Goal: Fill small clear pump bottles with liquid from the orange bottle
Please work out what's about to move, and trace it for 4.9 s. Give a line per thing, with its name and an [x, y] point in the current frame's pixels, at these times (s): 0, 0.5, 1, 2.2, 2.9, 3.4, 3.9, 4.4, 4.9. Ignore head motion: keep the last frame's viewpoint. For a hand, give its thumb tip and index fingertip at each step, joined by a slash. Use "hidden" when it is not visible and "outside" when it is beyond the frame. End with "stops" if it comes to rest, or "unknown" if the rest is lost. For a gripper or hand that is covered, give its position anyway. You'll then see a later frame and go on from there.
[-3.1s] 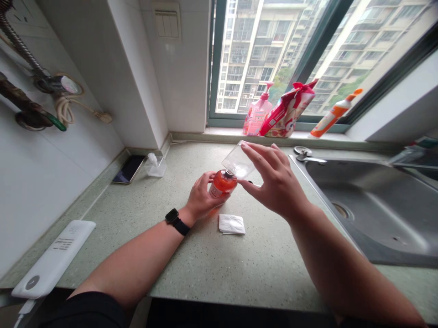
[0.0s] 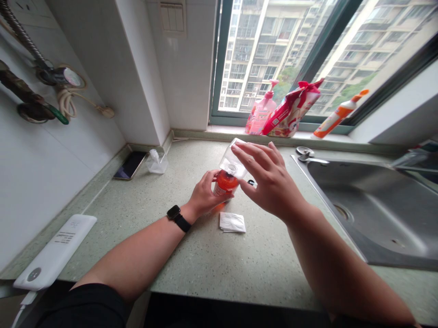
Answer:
orange bottle: [225, 184] [226, 184] [225, 183] [214, 169] stops
small clear square bottle: [235, 159] [237, 159] [243, 161] [226, 195] [232, 195] [231, 192] [232, 192] [234, 195] [236, 197]
white pump head with tube: hidden hidden hidden [272, 190] [272, 190] [276, 181] [268, 184] [267, 186] [249, 187]
left hand: [235, 197]/[224, 174] [235, 197]/[223, 174] [233, 195]/[222, 172] [214, 177]/[202, 157] [231, 207]/[232, 181] [229, 205]/[225, 179] [236, 206]/[228, 181] [239, 210]/[234, 183] [238, 209]/[230, 184]
right hand: [243, 176]/[231, 145] [241, 175]/[235, 143] [243, 175]/[244, 143] [229, 206]/[232, 188] [265, 186]/[268, 179] [268, 185]/[270, 180] [264, 190]/[263, 184] [259, 194]/[259, 186] [243, 194]/[239, 187]

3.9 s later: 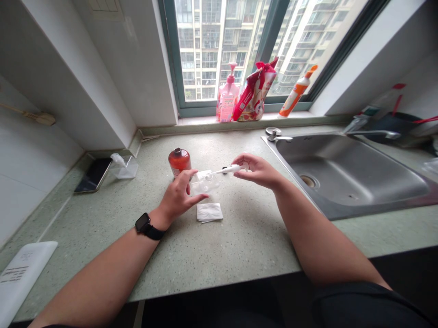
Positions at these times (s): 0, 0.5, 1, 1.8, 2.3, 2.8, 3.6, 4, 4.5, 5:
small clear square bottle: [203, 183] [205, 186] [209, 188] [212, 190] [213, 191] [213, 192] [213, 188] stops
white pump head with tube: [234, 169] [231, 171] [216, 175] [212, 177] stops
left hand: [208, 196]/[198, 173] [212, 199]/[204, 174] [212, 198]/[203, 175] [209, 198]/[207, 177] [209, 199]/[209, 178] [208, 199]/[209, 178] [210, 197]/[206, 177] stops
right hand: [232, 175]/[232, 169] [226, 180]/[227, 172] [213, 183]/[210, 177] [213, 185]/[206, 181] [216, 186]/[206, 182] [216, 186]/[207, 184] [207, 188]/[210, 178] [209, 183]/[209, 178] [225, 164]/[212, 174] [227, 161]/[210, 175]

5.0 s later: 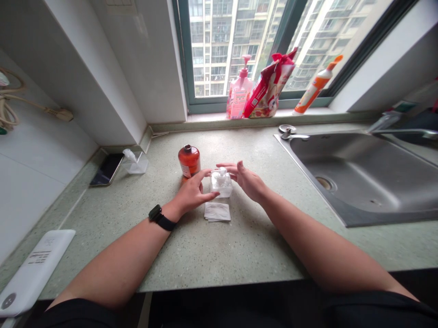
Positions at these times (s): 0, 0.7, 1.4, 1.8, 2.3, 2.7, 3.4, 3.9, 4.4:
orange bottle: [190, 161] [190, 161] [190, 161] [190, 161] [190, 161] [190, 161] [190, 161] [191, 164] [206, 175]
small clear square bottle: [221, 185] [221, 186] [219, 186] [213, 177] [132, 172] [121, 183] [126, 180] stops
white pump head with tube: [222, 173] [223, 173] [221, 176] [211, 170] [120, 165] [115, 174] [117, 170] stops
small black bottle cap: hidden hidden hidden [235, 169] [235, 169] [235, 170] [236, 170] [234, 167] [225, 156]
left hand: [219, 194]/[214, 173] [219, 194]/[214, 173] [220, 195]/[213, 174] [216, 195]/[200, 169] [138, 177]/[112, 174] [133, 182]/[109, 181] [187, 171]/[166, 152] [198, 172]/[187, 156] [213, 187]/[205, 163]
right hand: [239, 159]/[219, 173] [232, 164]/[225, 174] [217, 181]/[220, 178] [241, 176]/[232, 155] [236, 172]/[231, 163] [235, 171]/[228, 164] [232, 170]/[228, 169] [230, 170]/[229, 169] [228, 158]/[232, 157]

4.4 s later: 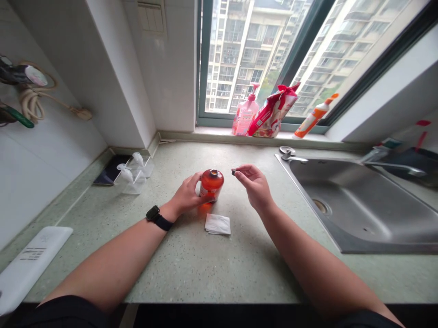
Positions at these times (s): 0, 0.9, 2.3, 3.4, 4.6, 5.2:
orange bottle: [211, 186] [211, 186] [215, 187] [214, 188] [188, 174] [161, 168]
small black bottle cap: [234, 171] [214, 173] [218, 174] [218, 174] [187, 161] [157, 154]
left hand: [216, 199]/[210, 175] [216, 199]/[211, 178] [215, 197]/[215, 179] [215, 196]/[215, 181] [193, 181]/[182, 170] [167, 173]/[151, 166]
right hand: [235, 172]/[238, 171] [215, 177]/[216, 174] [233, 158]/[231, 157] [216, 177]/[212, 175] [238, 162]/[234, 162] [233, 167]/[230, 166]

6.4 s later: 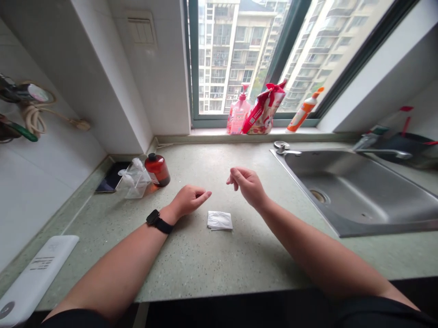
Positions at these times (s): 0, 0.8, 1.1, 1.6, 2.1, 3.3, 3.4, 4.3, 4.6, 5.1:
orange bottle: [157, 170] [157, 170] [157, 170] [157, 170] [157, 170] [204, 188] stops
small black bottle cap: [152, 157] [152, 157] [152, 157] [152, 157] [152, 157] [204, 175] [204, 176] [206, 173] [208, 173] [208, 176]
left hand: [211, 194]/[196, 201] [209, 194]/[195, 199] [210, 194]/[195, 199] [200, 184]/[185, 195] [172, 169]/[155, 150] [213, 196]/[196, 168] [212, 197]/[197, 169] [212, 196]/[204, 174] [214, 195]/[206, 174] [215, 196]/[207, 176]
right hand: [231, 169]/[230, 184] [221, 188]/[223, 199] [222, 188]/[223, 198] [222, 189]/[223, 199] [222, 191]/[223, 200] [220, 188]/[218, 188] [221, 183]/[219, 184] [200, 177]/[206, 176] [201, 176]/[208, 178] [212, 177]/[203, 178]

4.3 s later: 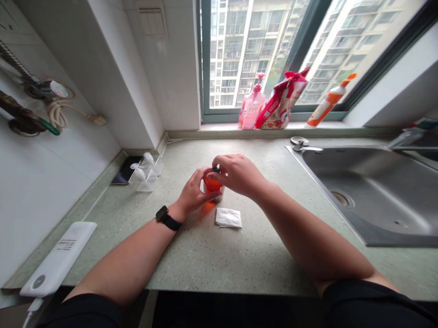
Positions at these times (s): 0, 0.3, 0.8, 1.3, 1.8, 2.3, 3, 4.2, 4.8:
small black bottle cap: [216, 169] [217, 168] [218, 172] [218, 172] [218, 171] [218, 170] hidden [267, 176] [268, 180]
right hand: [209, 173]/[215, 172] [210, 172]/[217, 174] [221, 173]/[212, 173] [211, 184]/[206, 174] [218, 178]/[219, 172] [220, 172]/[208, 173] [214, 171]/[208, 179] [265, 181]/[262, 173] [264, 185]/[262, 176]

